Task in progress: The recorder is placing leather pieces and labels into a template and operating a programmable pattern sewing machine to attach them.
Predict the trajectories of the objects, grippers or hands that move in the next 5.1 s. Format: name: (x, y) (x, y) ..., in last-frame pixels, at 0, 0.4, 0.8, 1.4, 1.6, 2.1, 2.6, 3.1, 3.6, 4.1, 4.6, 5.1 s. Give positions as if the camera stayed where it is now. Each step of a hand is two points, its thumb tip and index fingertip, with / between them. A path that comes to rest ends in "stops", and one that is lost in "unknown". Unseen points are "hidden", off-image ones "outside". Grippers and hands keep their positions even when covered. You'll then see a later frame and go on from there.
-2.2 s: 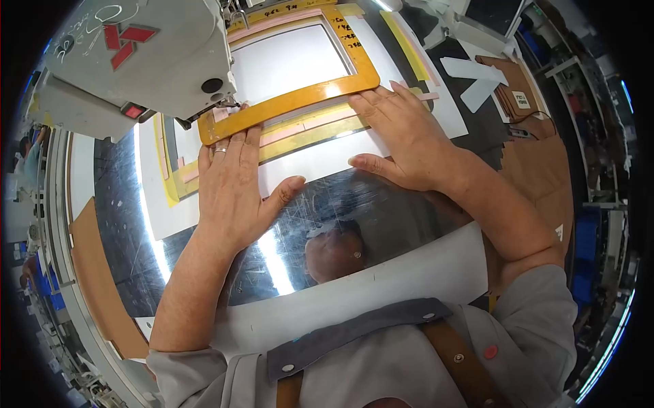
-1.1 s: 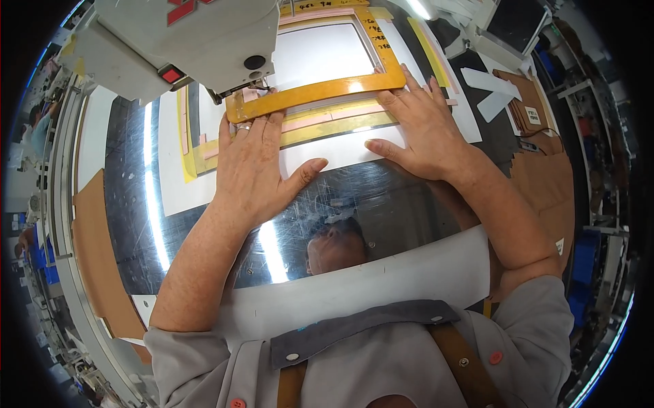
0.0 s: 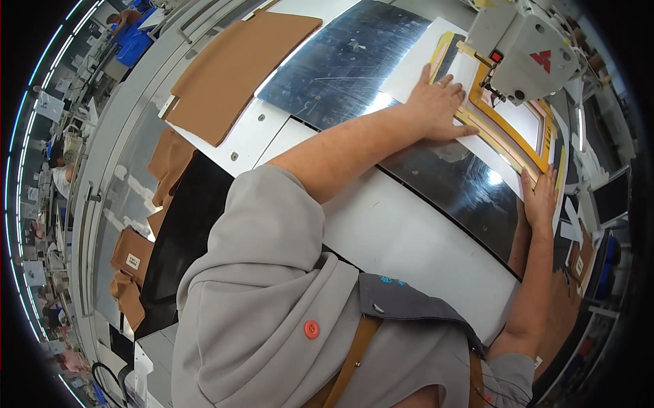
large brown leather panel: (237, 73) (241, 63) (246, 64) (405, 147) (425, 228) (515, 179) (477, 242) (463, 229) (474, 215) (480, 210) (473, 208) (472, 190)
left hand: (473, 131)/(461, 89) (250, 76)/(243, 77) (245, 83)/(240, 82) (484, 233)/(486, 225) (455, 328)/(461, 325) (450, 88)/(497, 66) (412, 192)/(412, 178) (428, 153)/(425, 134) (439, 120)/(426, 118) (438, 134)/(441, 129) (444, 127)/(444, 114) (435, 99)/(436, 93)
right hand: (523, 173)/(547, 166) (526, 176)/(544, 171) (531, 174)/(543, 172) (512, 187)/(446, 193) (506, 189)/(454, 181) (609, 243)/(614, 224) (518, 322)/(520, 313) (526, 222)/(540, 215) (541, 192)/(546, 208) (537, 185)/(543, 196) (537, 178)/(540, 189) (539, 158)/(539, 163)

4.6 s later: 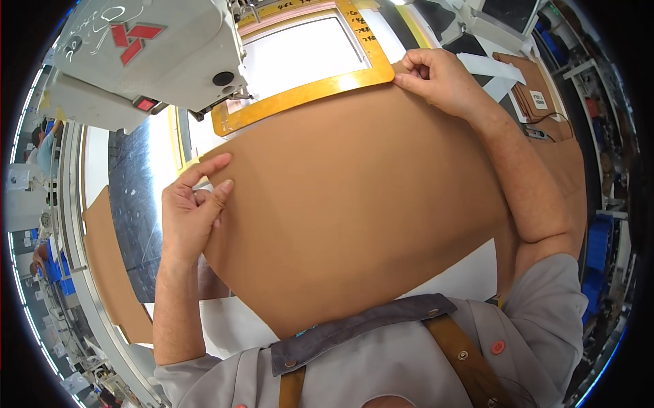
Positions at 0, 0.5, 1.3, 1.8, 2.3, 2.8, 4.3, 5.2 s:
large brown leather panel: (353, 199) (339, 173) (323, 155) (307, 75) (287, 82) (286, 84) (325, 77) (315, 71)
left hand: (232, 185)/(226, 163) (211, 154)/(207, 146) (183, 102)/(178, 95) (204, 69)/(200, 59) (233, 182)/(194, 142) (254, 190)/(201, 157) (222, 192)/(193, 157) (223, 191)/(198, 154)
right hand: (396, 77)/(411, 84) (379, 50)/(385, 52) (367, 38)/(369, 34) outside (425, 98)/(423, 57) (429, 99)/(429, 55) (421, 119)/(427, 84) (426, 126)/(428, 89)

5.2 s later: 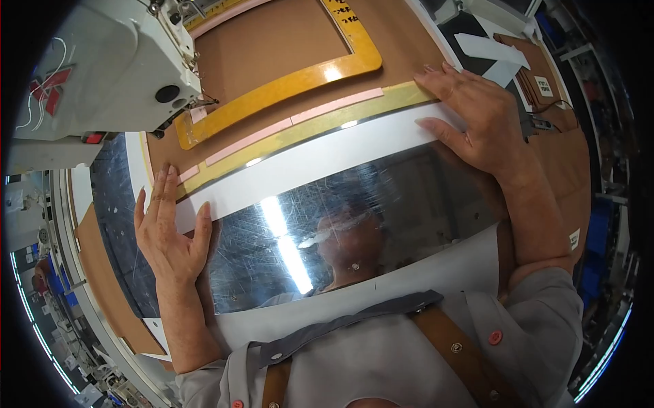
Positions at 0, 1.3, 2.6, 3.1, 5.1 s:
large brown leather panel: (286, 66) (264, 71) (266, 76) (272, 57) (272, 57)
left hand: (201, 206)/(172, 169) (204, 207)/(177, 169) (206, 200)/(170, 167) (197, 195)/(168, 157) (335, 183)/(324, 184)
right hand: (419, 121)/(421, 78) (433, 107)/(435, 77) (434, 107)/(437, 77) (430, 74)/(435, 63) unknown

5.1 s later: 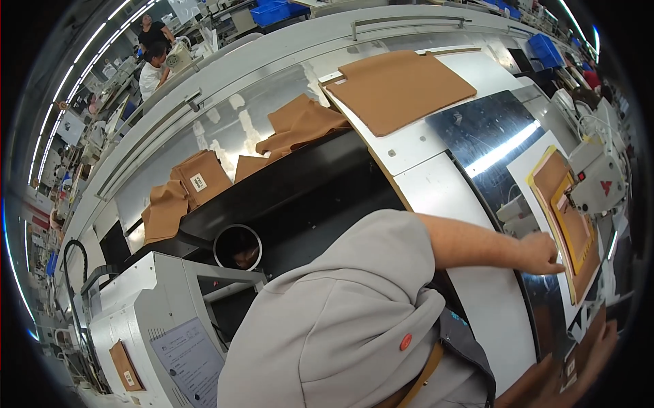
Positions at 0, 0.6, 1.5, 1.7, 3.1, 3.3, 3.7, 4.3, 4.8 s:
small brown piece with white label: hidden (522, 299) (585, 257) (577, 246) (574, 230) (574, 229) (572, 227) (568, 226) (565, 225)
left hand: (556, 268)/(541, 265) (517, 281)/(519, 281) (560, 258)/(555, 256) (559, 246)/(555, 240) (543, 231)/(554, 213) (543, 231)/(553, 213) (544, 226)/(552, 209) (536, 222)/(549, 205) (536, 223)/(549, 205)

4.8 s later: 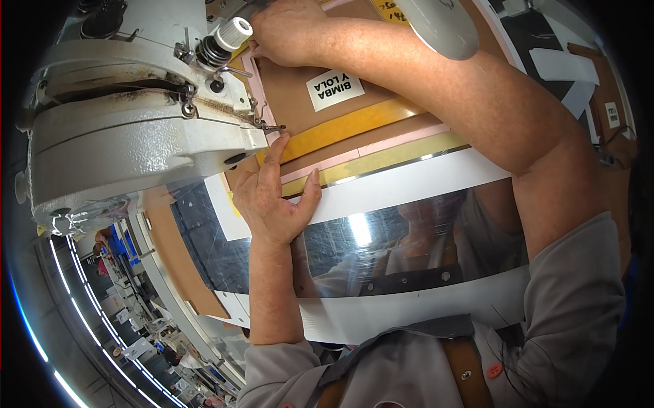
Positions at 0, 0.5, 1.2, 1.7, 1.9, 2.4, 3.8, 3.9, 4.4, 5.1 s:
small brown piece with white label: (332, 80) (332, 79) (330, 85) (333, 80) (333, 79) (332, 76) (334, 68) (334, 65) (342, 63) (342, 64)
left hand: (312, 175)/(282, 135) (312, 174)/(283, 136) (311, 173)/(282, 135) (313, 170)/(286, 133) (316, 164)/(290, 129) (309, 170)/(285, 135) (327, 164)/(285, 131) (329, 163)/(286, 131) (335, 155)/(287, 123) (366, 152)/(306, 123)
right hand: (270, 34)/(278, 35) (259, 41)/(255, 37) (269, 77)/(268, 59) (272, 83)/(266, 61) (277, 88)/(271, 62) (286, 105)/(268, 71) (307, 111)/(277, 88) (307, 110)/(277, 80) (311, 110)/(281, 72) (309, 107)/(283, 70)

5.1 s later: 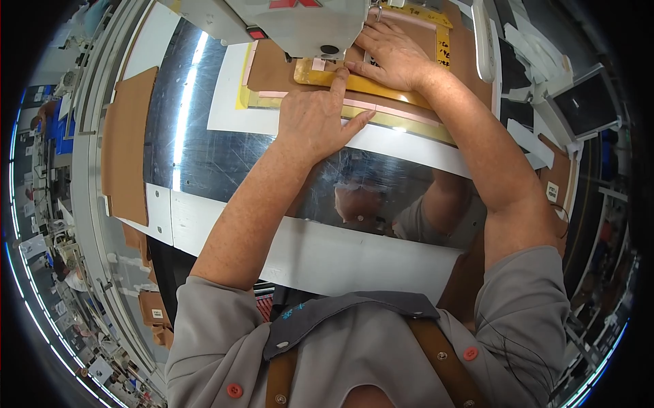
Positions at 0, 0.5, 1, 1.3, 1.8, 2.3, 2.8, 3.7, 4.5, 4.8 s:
small brown piece with white label: (388, 53) (389, 52) (390, 53) (389, 53) (388, 50) (387, 47) (386, 60) (384, 84) (380, 108) (378, 116)
left hand: (371, 113)/(338, 72) (383, 114)/(349, 71) (381, 115)/(347, 73) (379, 114)/(346, 73) (376, 108)/(343, 69) (374, 110)/(342, 69) (369, 127)/(340, 86) (348, 155)/(339, 105) (344, 173)/(343, 121) (342, 182)/(341, 132)

